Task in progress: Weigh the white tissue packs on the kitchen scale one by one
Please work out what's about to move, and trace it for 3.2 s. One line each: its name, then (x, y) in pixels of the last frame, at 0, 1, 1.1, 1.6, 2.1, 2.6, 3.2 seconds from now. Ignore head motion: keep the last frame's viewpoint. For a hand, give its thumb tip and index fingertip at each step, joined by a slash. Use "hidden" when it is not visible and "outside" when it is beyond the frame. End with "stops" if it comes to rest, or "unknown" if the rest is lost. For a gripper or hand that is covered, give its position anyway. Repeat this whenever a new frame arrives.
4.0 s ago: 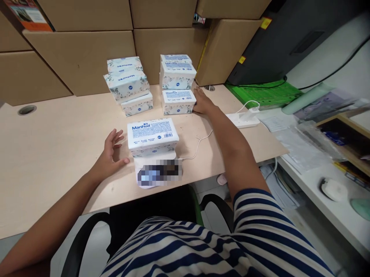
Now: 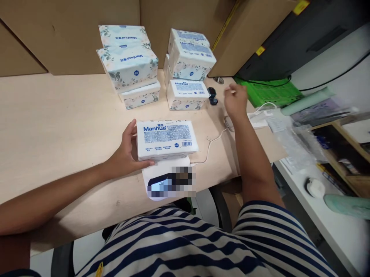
white Manhua tissue pack: (166, 140) (166, 141) (167, 141) (169, 138) (169, 139) (169, 141) (199, 82)
left hand: (152, 169)/(133, 119) (152, 170)/(133, 120) (152, 170)/(134, 121) (154, 171)/(141, 119) (154, 173)/(141, 116) (152, 178)/(139, 120) (141, 171)/(124, 122)
right hand: (219, 86)/(223, 85) (218, 89)/(214, 90) (226, 100)/(217, 93) (233, 133)/(208, 123) (236, 133)/(210, 121) (210, 157)/(219, 110) (199, 101)/(210, 62)

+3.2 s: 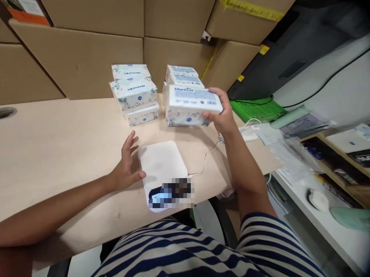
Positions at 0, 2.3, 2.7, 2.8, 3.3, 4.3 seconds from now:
right hand: (193, 119)/(201, 90) (180, 149)/(178, 147) (179, 148)/(177, 147) (179, 148)/(176, 147) (176, 148)/(172, 148) (176, 148)/(172, 147)

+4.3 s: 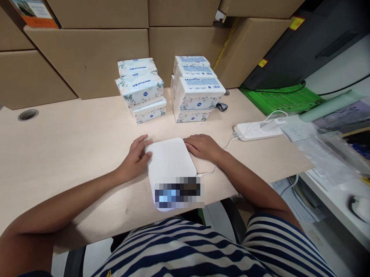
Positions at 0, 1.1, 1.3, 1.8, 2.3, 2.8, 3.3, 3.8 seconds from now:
white Manhua tissue pack: (200, 92) (200, 92) (200, 92) (200, 92) (190, 93) (191, 95) (187, 104) (166, 123)
right hand: (184, 144)/(180, 144) (190, 145)/(185, 143) (190, 144)/(184, 143) (196, 128)/(192, 128) (190, 106)/(188, 85) (190, 108)/(187, 84) (185, 113)/(177, 77) (171, 135)/(165, 109)

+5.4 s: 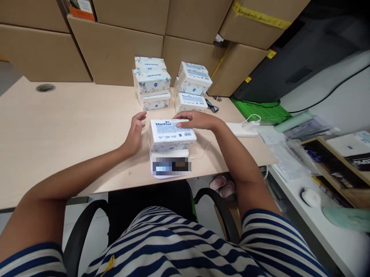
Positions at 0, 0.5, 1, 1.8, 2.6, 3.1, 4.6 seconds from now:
white Manhua tissue pack: (172, 134) (174, 134) (174, 134) (171, 135) (88, 119) (84, 87) (84, 87)
left hand: (136, 123)/(146, 113) (129, 119)/(135, 111) unknown
right hand: (172, 128)/(169, 122) (227, 105)/(223, 98) (224, 107)/(214, 104) (193, 121)/(177, 112) (195, 136)/(187, 113) (194, 131)/(190, 108) (206, 91)/(196, 96)

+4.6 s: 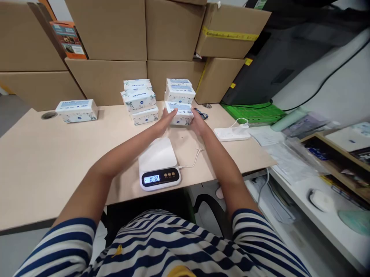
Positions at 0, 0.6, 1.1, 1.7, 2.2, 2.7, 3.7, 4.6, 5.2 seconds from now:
white Manhua tissue pack: (180, 114) (157, 149) stops
white floral tissue pack: (139, 99) (139, 99) (139, 99) (139, 99) (139, 99) (139, 99) (140, 98) (156, 101) (156, 101)
white floral tissue pack: (145, 116) (145, 116) (145, 116) (145, 116) (145, 116) (145, 116) (143, 115) (156, 118) (156, 118)
white floral tissue pack: (138, 85) (138, 85) (138, 85) (138, 85) (138, 85) (138, 85) (136, 84) (152, 88) (152, 88)
right hand: (191, 104)/(185, 108) (210, 125)/(206, 114) (215, 124)/(221, 108) (218, 125)/(222, 111) (214, 124)/(217, 113) (204, 124)/(209, 113) (204, 119)/(207, 111) (219, 120)/(221, 112) (205, 126)/(205, 113)

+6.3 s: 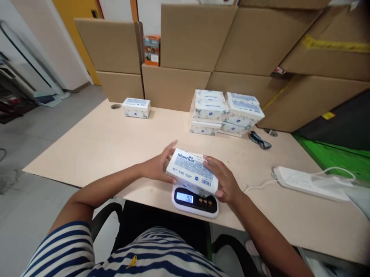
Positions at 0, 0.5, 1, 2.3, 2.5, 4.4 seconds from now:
white Manhua tissue pack: (193, 172) (138, 94) (133, 94) stops
white floral tissue pack: (210, 111) (210, 111) (210, 111) (210, 111) (210, 111) (175, 93)
left hand: (172, 189)/(176, 140) (135, 96)/(120, 79) (130, 101)/(128, 91) unknown
right hand: (214, 199)/(204, 164) (243, 168)/(261, 140) (240, 162)/(266, 143) (243, 159)/(272, 140) (242, 155)/(270, 137) (167, 103)/(180, 89)

